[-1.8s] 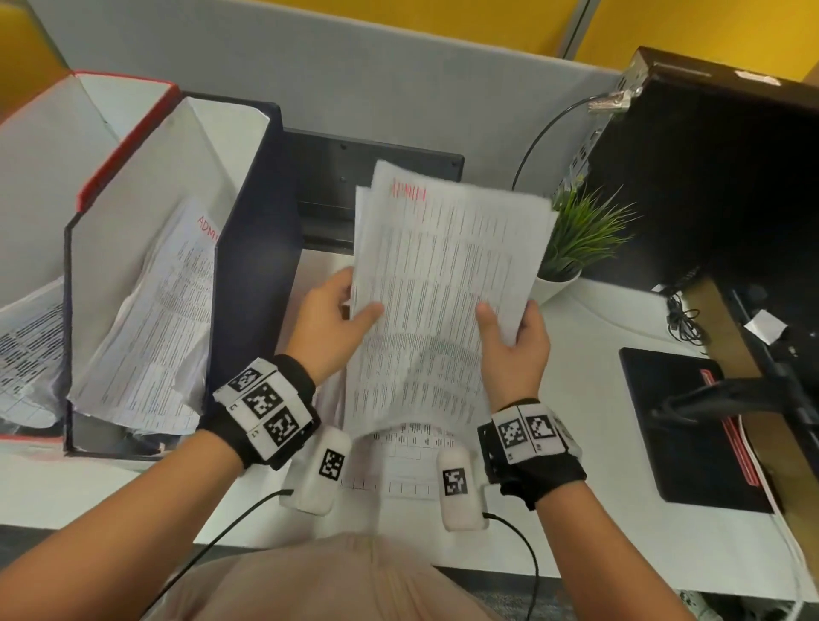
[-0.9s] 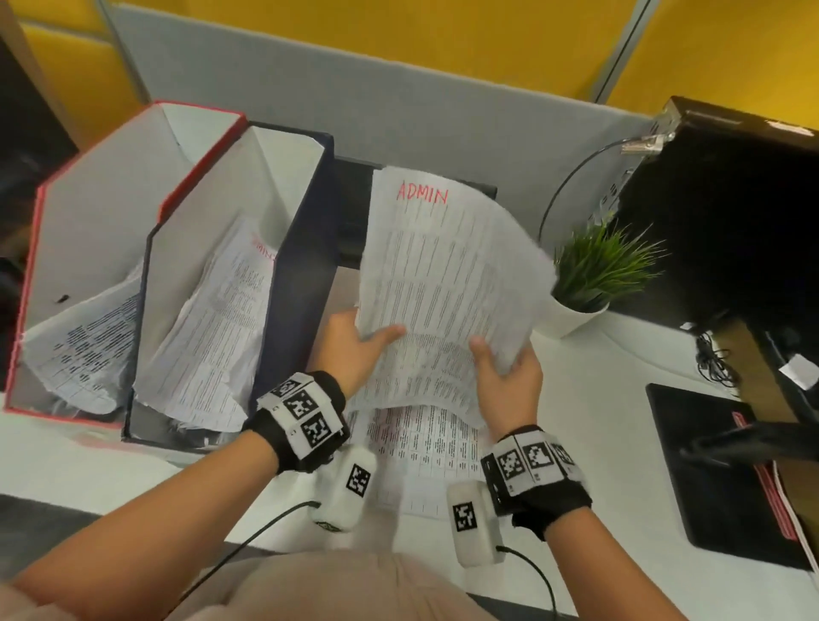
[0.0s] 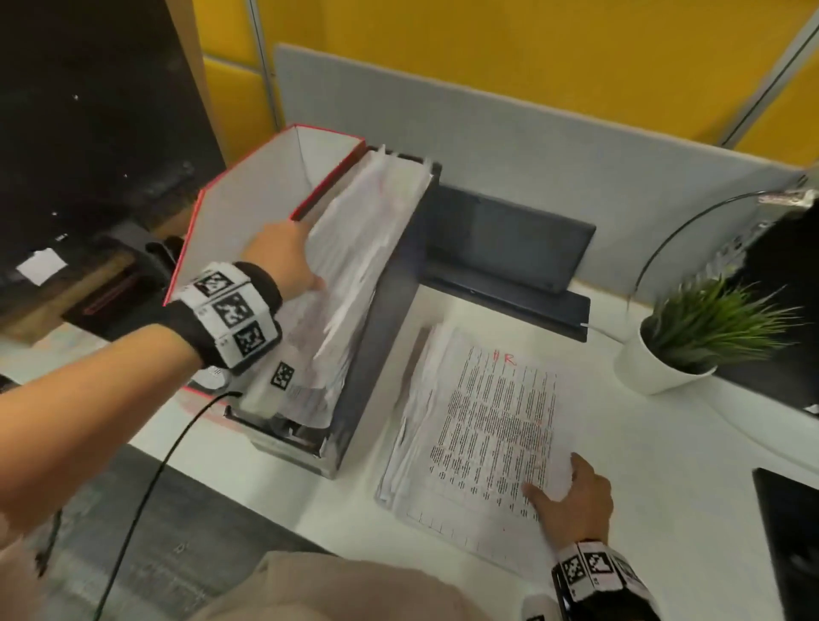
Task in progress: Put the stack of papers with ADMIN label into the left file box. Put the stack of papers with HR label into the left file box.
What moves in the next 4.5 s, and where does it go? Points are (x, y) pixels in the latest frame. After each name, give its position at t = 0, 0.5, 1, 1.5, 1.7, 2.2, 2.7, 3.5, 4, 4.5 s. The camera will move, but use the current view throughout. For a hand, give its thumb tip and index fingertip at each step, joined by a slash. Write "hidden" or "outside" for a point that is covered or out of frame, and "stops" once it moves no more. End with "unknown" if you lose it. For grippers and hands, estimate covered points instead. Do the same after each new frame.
paper stack labeled ADMIN: (343, 284) (333, 332) (312, 333) stops
paper stack labeled HR: (489, 435) (489, 435) (489, 435) (489, 435) (481, 451) (485, 461) (492, 461) (502, 459) (497, 472) (495, 470)
left hand: (326, 282)/(304, 236) (339, 277)/(335, 245) (449, 376)/(445, 371) (438, 399)/(426, 409) (435, 388)/(429, 390) (434, 400)/(447, 403) (449, 402)/(433, 409) (437, 391)/(452, 394) (458, 407)/(426, 407) (450, 398)/(435, 392)
right hand: (522, 487)/(574, 460) (523, 488)/(570, 459) (515, 488)/(571, 455) (504, 511)/(559, 463) (516, 480)/(563, 439) (546, 476)/(546, 461) (536, 467)/(549, 476) (544, 454)/(563, 464) (565, 491)/(567, 486) (568, 489)/(575, 490)

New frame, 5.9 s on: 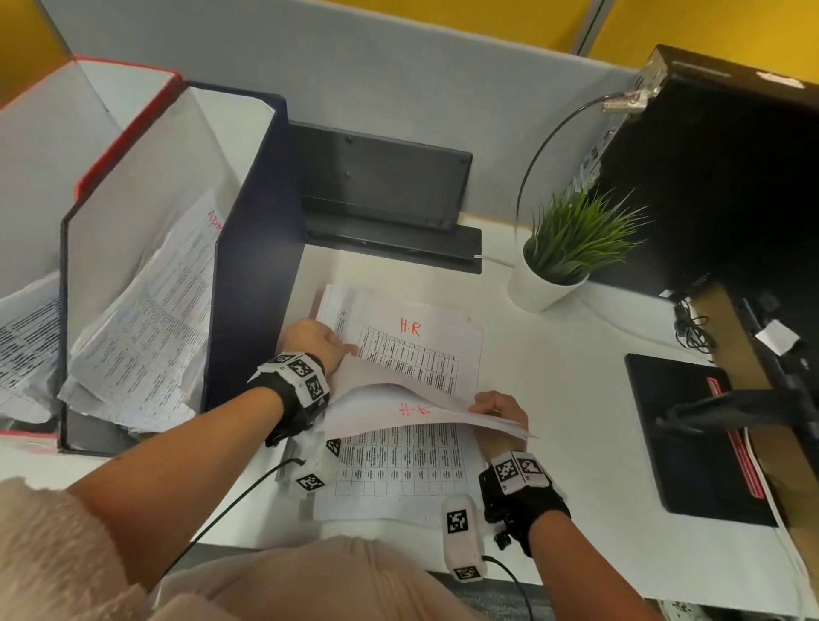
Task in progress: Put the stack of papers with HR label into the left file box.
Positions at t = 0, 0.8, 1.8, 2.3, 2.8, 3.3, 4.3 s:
paper stack labeled HR: (409, 420) (407, 416) (411, 413) (424, 367) (413, 318) (398, 307) (9, 224)
left hand: (358, 344)/(339, 354) (348, 334)/(361, 331) (337, 345)/(343, 354) (388, 358)/(378, 328) (371, 303)/(362, 274) (356, 344)/(348, 332) outside
right hand: (469, 416)/(467, 410) (462, 399)/(462, 393) (457, 392)/(485, 391) (477, 352)/(482, 346) (451, 306)/(474, 287) (435, 350)/(449, 329) (421, 426)/(465, 385)

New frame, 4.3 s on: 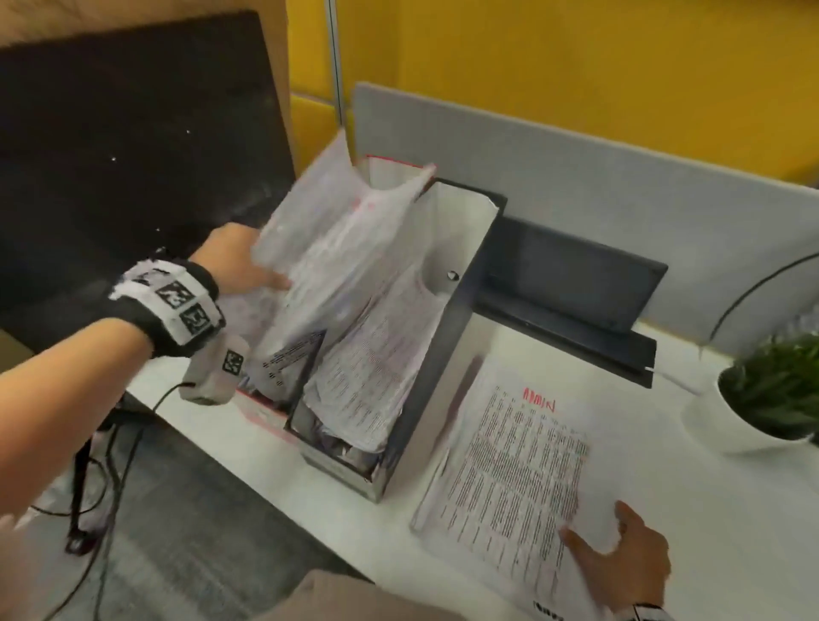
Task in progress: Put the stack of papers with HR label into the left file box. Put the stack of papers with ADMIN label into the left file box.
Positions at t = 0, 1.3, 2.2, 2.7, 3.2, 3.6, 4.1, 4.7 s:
paper stack labeled HR: (322, 262) (289, 349) stops
paper stack labeled ADMIN: (514, 480) (514, 480) (543, 499) (548, 511) (547, 516) (560, 504) (552, 523) (555, 511)
left hand: (288, 278)/(269, 263) (500, 434)/(477, 438) (496, 423)/(514, 430) (485, 415)/(478, 427) (486, 429)/(474, 439) (498, 415)/(512, 427) (500, 427)/(483, 430) (487, 414)/(506, 403)
right hand: (556, 534)/(615, 508) (562, 533)/(611, 503) (574, 502)/(639, 482) (615, 533)/(628, 541) (609, 527)/(619, 531) (596, 509)/(641, 501) (612, 542)/(619, 542) (597, 509)/(632, 536)

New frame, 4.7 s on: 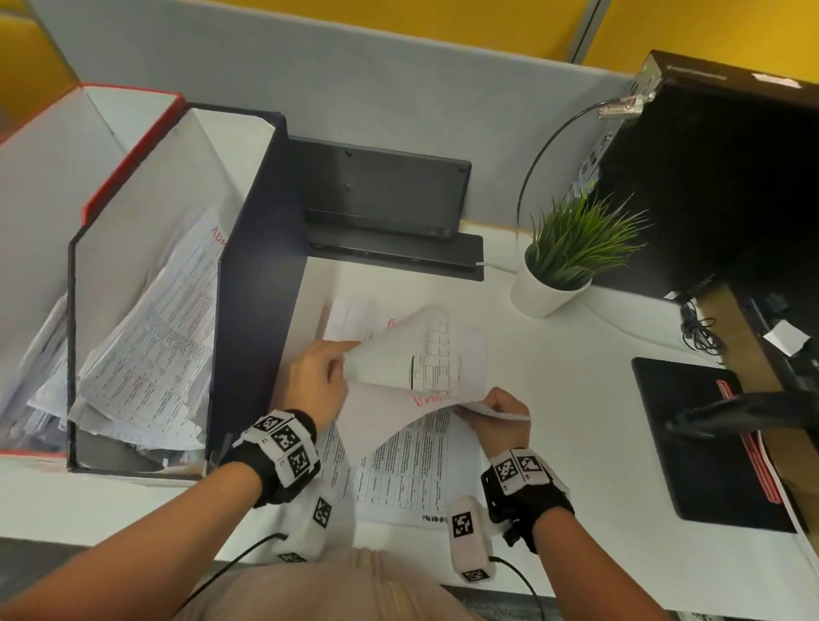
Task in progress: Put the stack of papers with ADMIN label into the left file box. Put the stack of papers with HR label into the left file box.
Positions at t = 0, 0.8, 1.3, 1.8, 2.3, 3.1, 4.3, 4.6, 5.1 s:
paper stack labeled ADMIN: (403, 425) (410, 437) (412, 436) (409, 425) (433, 316) (399, 318) (194, 313) (191, 327) (158, 346)
left hand: (333, 357)/(351, 340) (357, 370)/(337, 377) (334, 356)/(353, 355) (342, 356)/(357, 367) (384, 319)/(383, 288) (367, 343)/(359, 320) (161, 305)/(170, 278) (164, 299)/(168, 248) (357, 324)/(354, 312)
right hand: (453, 402)/(480, 413) (480, 422)/(496, 426) (487, 416)/(491, 410) (467, 383)/(476, 390) (492, 311)/(509, 298) (435, 346)/(452, 335) (433, 440)/(486, 389) stops

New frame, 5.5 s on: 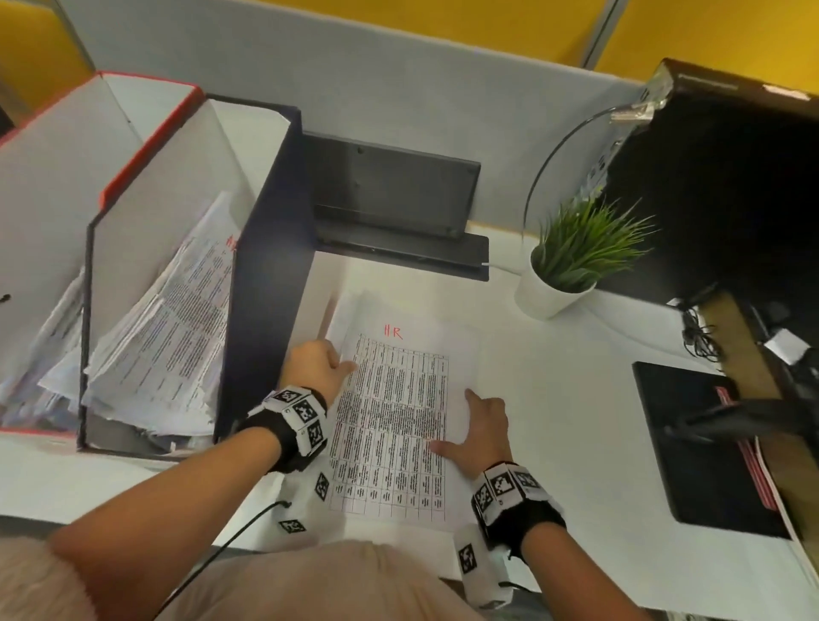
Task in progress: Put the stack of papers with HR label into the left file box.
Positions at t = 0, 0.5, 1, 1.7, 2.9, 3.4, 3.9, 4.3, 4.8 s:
paper stack labeled HR: (397, 420) (400, 415) (406, 423) (411, 418) (413, 419) (414, 426) (418, 422) (418, 417) (437, 338)
left hand: (354, 360)/(334, 370) (336, 359)/(351, 360) (358, 362)/(341, 370) (339, 356)/(348, 359) (340, 344)/(353, 345) (337, 349)/(347, 348) (358, 346)/(366, 340) (357, 354)/(371, 353) (391, 322)/(392, 300)
right hand: (427, 442)/(469, 387) (444, 402)/(489, 363) (474, 419)/(475, 412) (457, 408)/(488, 383) (462, 401)/(495, 384) (483, 420)/(480, 416) (486, 416)/(481, 409) (468, 394)/(481, 378) (501, 322)/(513, 310)

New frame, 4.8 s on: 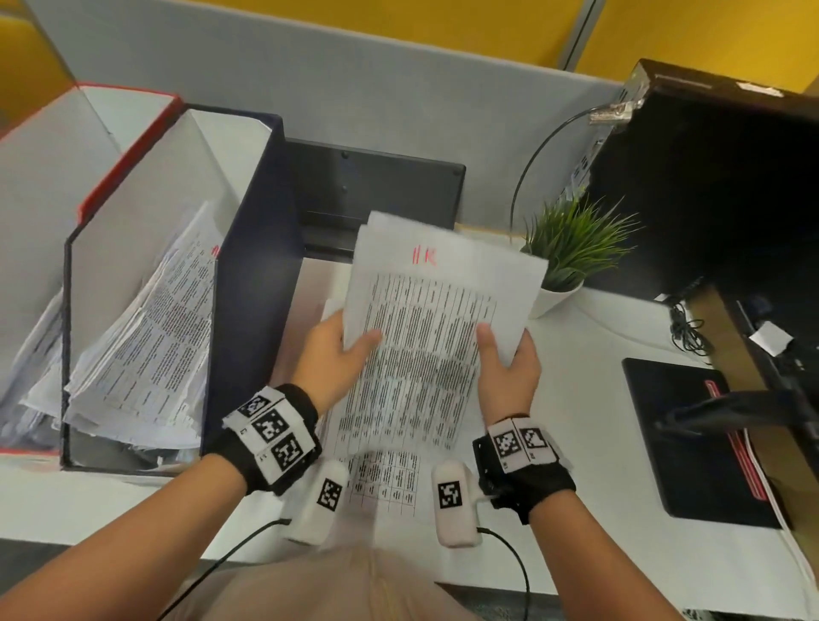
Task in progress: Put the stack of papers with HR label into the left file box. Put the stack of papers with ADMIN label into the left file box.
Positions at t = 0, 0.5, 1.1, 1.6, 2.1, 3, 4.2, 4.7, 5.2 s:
paper stack labeled HR: (422, 343) (416, 331) (417, 275) (109, 182) (36, 266) (25, 328) stops
paper stack labeled ADMIN: (386, 476) (386, 476) (386, 476) (386, 476) (386, 476) (386, 476) (386, 427) (396, 436) (397, 431)
left hand: (378, 327)/(379, 305) (359, 312)/(365, 312) (361, 288)/(356, 301) outside (8, 289)/outside (280, 243)/(289, 230) (319, 371)/(332, 380) (356, 366)/(341, 372) (343, 355)/(352, 338)
right hand: (488, 324)/(500, 312) (451, 324)/(472, 311) (443, 308)/(465, 285) (432, 385)/(453, 357) (400, 431)/(445, 384) (401, 434)/(446, 388) (431, 408)/(469, 370) (466, 420)/(459, 411) (456, 418)/(469, 416)

